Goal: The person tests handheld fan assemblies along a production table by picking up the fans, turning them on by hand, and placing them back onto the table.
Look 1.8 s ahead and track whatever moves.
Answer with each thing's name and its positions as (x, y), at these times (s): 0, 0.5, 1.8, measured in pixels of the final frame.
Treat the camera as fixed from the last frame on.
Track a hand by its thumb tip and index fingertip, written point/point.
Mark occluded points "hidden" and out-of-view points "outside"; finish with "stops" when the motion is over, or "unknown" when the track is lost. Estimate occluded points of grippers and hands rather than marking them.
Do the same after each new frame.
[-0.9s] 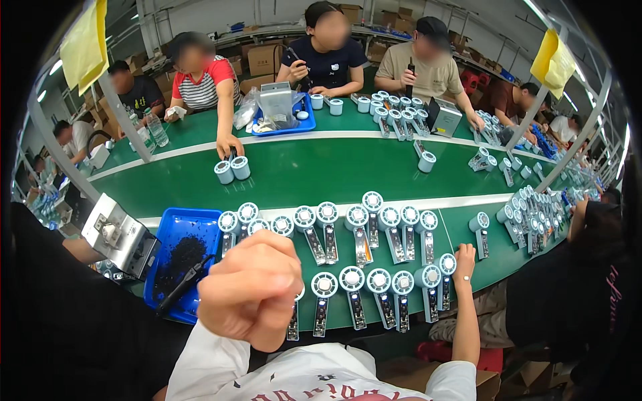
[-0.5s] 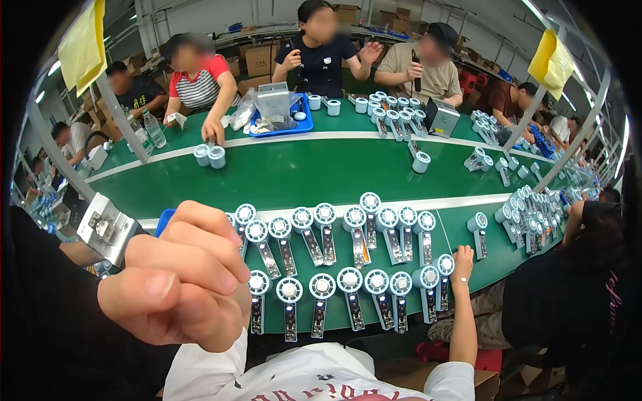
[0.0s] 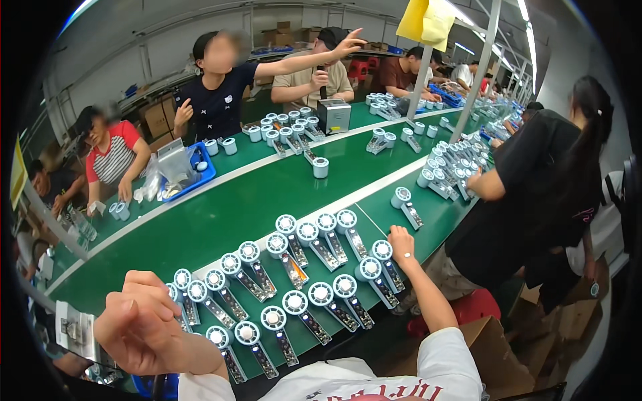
left hand: (138, 318)/(134, 303) (151, 351)/(141, 334) unknown

